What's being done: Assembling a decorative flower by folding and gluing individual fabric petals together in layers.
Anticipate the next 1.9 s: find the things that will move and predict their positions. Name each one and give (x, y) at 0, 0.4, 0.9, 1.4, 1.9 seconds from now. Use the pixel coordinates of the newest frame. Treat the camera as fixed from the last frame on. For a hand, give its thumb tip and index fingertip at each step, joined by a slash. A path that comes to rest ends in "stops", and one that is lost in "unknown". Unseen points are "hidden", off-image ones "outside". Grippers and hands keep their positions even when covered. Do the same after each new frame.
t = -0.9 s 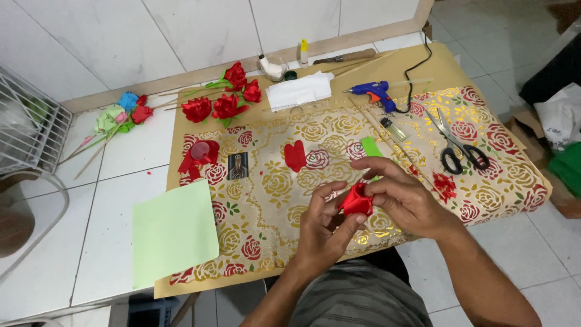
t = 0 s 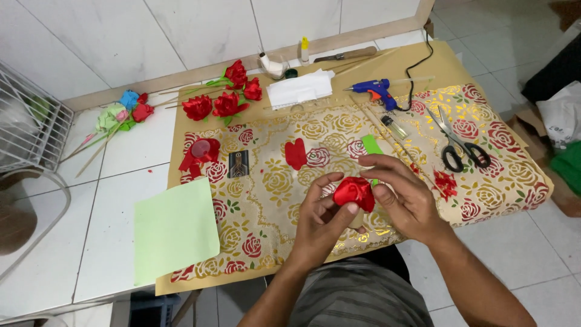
left hand: (354, 206)/(342, 176) (357, 211)/(346, 176) (363, 213)/(355, 191) (357, 203)/(351, 191) (351, 205)/(345, 197)
right hand: (378, 187)/(362, 175) (372, 194)/(361, 182) (376, 200)/(367, 194) (366, 200)/(365, 195) (368, 203)/(364, 197)

